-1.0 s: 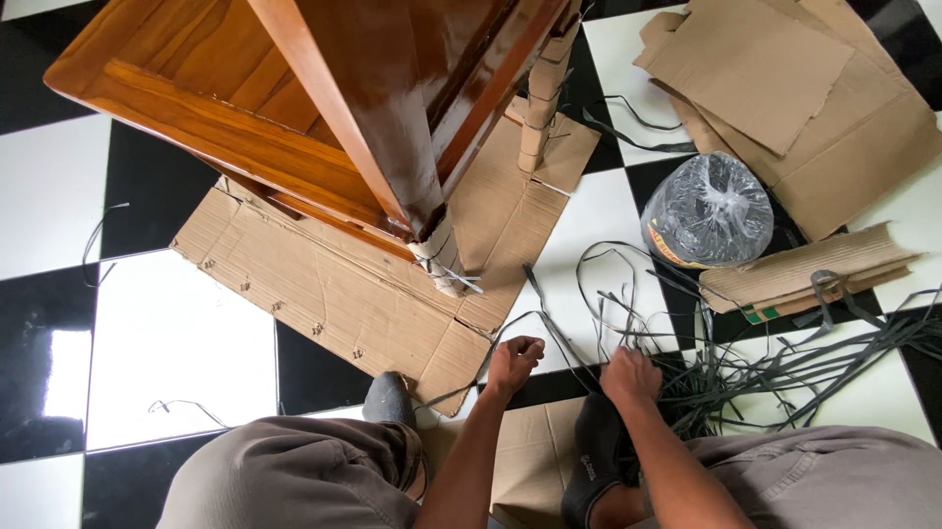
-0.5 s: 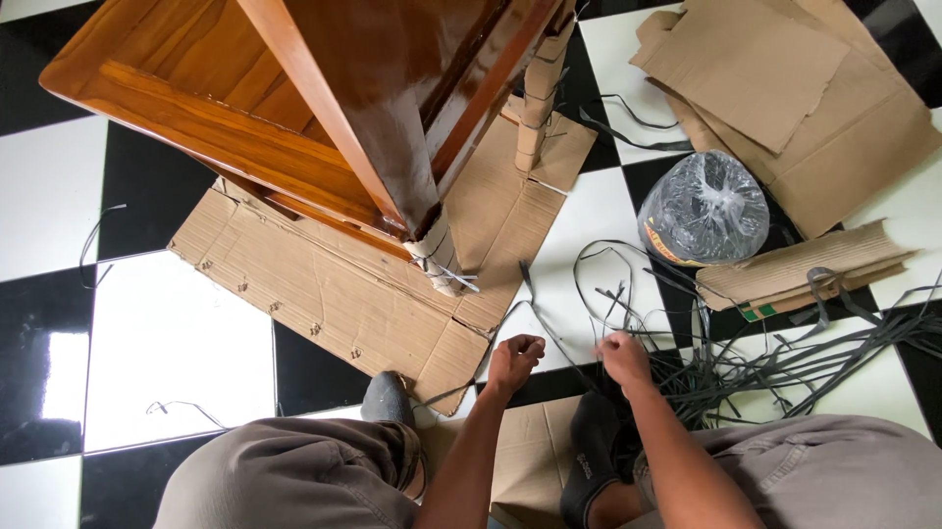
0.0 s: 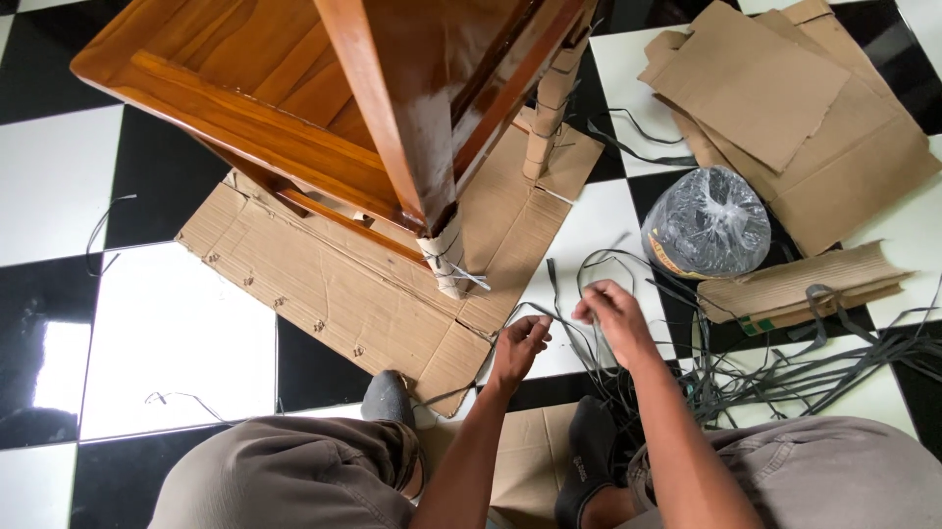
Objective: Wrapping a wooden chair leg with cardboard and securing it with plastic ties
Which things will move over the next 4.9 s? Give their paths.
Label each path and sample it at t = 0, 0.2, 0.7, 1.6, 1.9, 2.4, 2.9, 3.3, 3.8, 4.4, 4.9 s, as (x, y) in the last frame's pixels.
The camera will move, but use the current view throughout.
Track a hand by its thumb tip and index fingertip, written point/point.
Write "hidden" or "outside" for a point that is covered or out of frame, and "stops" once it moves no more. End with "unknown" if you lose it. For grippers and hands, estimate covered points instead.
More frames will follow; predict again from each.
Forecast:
thin black plastic tie strip: (586, 320) (546, 329) (500, 343) (449, 274) (448, 278) (455, 289) (474, 297) (471, 305) (468, 320) stops
left hand: (550, 321)/(551, 326) (553, 326)/(550, 326) (488, 336)/(487, 345) (434, 284)/(429, 266) (441, 283)/(431, 257) (439, 292)/(441, 290) (457, 307)/(458, 306) (464, 313)/(464, 313) (471, 322)/(470, 324) (474, 330)/(474, 332) (475, 334)/(476, 327)
right hand: (586, 291)/(582, 295) (553, 333)/(547, 330) (510, 344)/(514, 349) (497, 259)/(502, 255) (462, 253)/(465, 254) (480, 265)/(495, 259) (494, 294)/(499, 307) (484, 322)/(485, 323) (474, 357)/(469, 353) (470, 319)/(472, 316) (466, 320)/(466, 317)

